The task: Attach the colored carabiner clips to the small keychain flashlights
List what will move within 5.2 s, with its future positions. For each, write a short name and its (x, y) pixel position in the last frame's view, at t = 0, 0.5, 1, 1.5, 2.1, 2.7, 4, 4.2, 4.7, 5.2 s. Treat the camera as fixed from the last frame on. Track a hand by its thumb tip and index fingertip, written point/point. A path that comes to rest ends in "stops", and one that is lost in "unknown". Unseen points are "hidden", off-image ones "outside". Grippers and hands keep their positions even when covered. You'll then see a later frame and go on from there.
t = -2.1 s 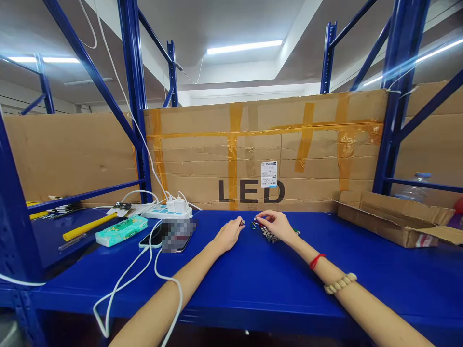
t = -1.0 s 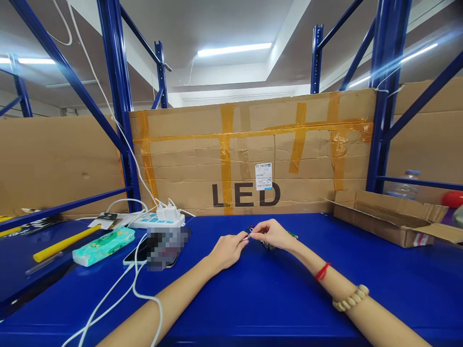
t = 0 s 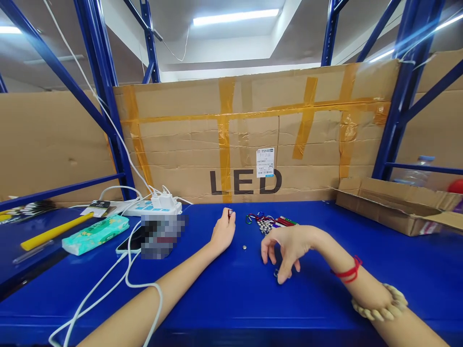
red keychain flashlight body: (229, 214) (234, 218) (225, 216) (223, 217) (232, 218) (240, 218) (234, 215) (236, 217) (239, 217) (242, 224)
silver end cap with clip: (276, 274) (241, 215) (235, 235) (235, 235) (235, 235) hidden hidden hidden hidden hidden
silver button battery: (245, 248) (245, 248) (244, 247) (245, 242) (246, 241) (244, 217) (245, 215) (248, 212) (248, 214) (250, 221)
left hand: (234, 212)/(234, 218) (241, 214)/(243, 217) (229, 212)/(232, 216) (228, 212)/(231, 216) (237, 214)/(239, 218) (243, 219)/(245, 223) (238, 215)/(239, 219) (239, 218)/(241, 220) (241, 216)/(245, 219) (246, 222)/(251, 225)
right hand: (283, 287)/(269, 269) (245, 244)/(242, 235) (243, 246)/(245, 244) (245, 241)/(244, 241) (248, 240)/(246, 241) (247, 216)/(242, 216) (242, 216)/(243, 214) (246, 211)/(244, 213) (245, 212)/(243, 214) (247, 221)/(247, 222)

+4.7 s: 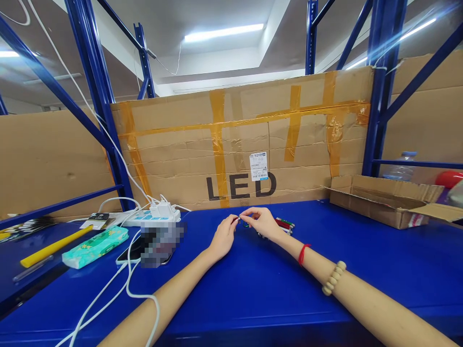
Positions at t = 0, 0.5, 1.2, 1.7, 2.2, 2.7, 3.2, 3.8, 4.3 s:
red keychain flashlight body: (235, 221) (238, 227) (239, 224) (239, 231) (239, 226) (240, 227) (233, 225) stops
left hand: (237, 219)/(241, 222) (241, 226)/(247, 228) (243, 222)/(248, 224) (244, 228)/(249, 234) (242, 226)/(248, 227) (244, 226)/(248, 227) (241, 223)/(244, 223) stops
right hand: (240, 216)/(239, 218) (243, 224)/(243, 226) (242, 220)/(245, 224) (239, 229)/(246, 230) (240, 221)/(246, 230) (240, 236)/(247, 242) (241, 227)/(245, 233) (243, 225)/(242, 228) (245, 221)/(239, 220)

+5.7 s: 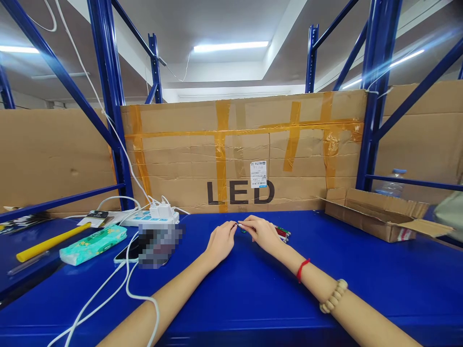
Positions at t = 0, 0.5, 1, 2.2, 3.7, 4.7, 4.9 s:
right hand: (242, 223)/(237, 226) (241, 222)/(241, 226) (241, 222)/(240, 225) (243, 224)/(239, 224) (241, 228)/(241, 229) (244, 229)/(244, 231) (243, 231)/(245, 234)

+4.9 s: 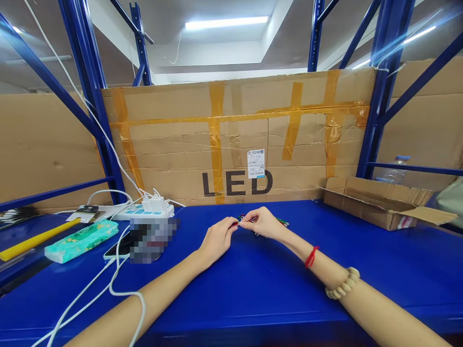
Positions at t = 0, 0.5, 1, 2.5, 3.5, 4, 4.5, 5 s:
left hand: (235, 225)/(240, 226) (237, 221)/(243, 217) (238, 226)/(244, 226) (241, 231)/(241, 234) (240, 230)/(236, 235) (242, 228)/(240, 230) (243, 231)/(245, 233) (240, 227)/(243, 225)
right hand: (239, 223)/(241, 227) (240, 222)/(242, 223) (239, 226)/(244, 233) (240, 230)/(245, 233) (238, 228)/(245, 234) (239, 222)/(249, 230) stops

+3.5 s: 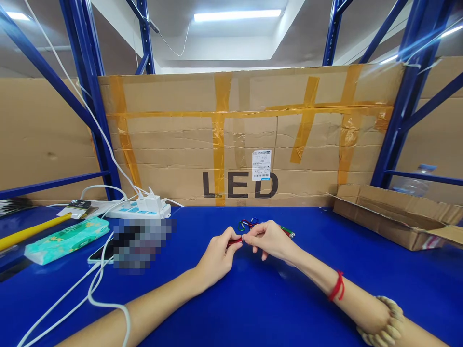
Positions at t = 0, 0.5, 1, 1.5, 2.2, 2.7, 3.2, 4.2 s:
red keychain flashlight body: (234, 241) (234, 239) (237, 243) (234, 236) (226, 230) (222, 227) (218, 226) (229, 233)
silver end cap with clip: (243, 238) (244, 234) (245, 240) (243, 233) (305, 281) stops
left hand: (240, 241)/(234, 246) (243, 239)/(240, 240) (243, 242)/(245, 245) (240, 237)/(243, 235) (233, 227)/(237, 230) (227, 222)/(229, 227) (226, 222)/(228, 226) (238, 233)/(237, 231)
right hand: (237, 238)/(245, 246) (239, 233)/(250, 242) (238, 234)/(249, 245) (238, 229)/(248, 242) (252, 224)/(253, 227) (323, 237)/(328, 228) (326, 223)/(317, 215) (297, 261)/(309, 266)

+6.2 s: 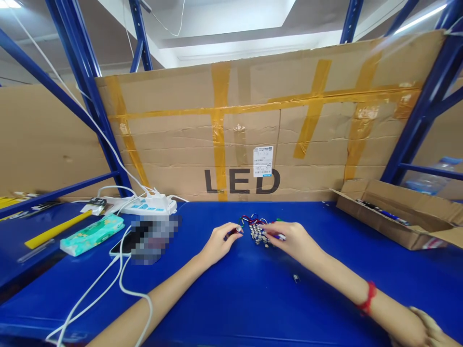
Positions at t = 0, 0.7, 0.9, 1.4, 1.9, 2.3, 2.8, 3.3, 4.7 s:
silver button battery: (264, 230) (242, 229) (242, 233) hidden hidden hidden hidden hidden hidden
right hand: (267, 233)/(257, 231) (245, 230)/(240, 216) (246, 234)/(241, 219) (261, 226)/(258, 225) (260, 230)/(257, 227) (259, 229)/(259, 231) (257, 232)/(259, 232) (256, 230)/(260, 234) (290, 282)/(293, 278)

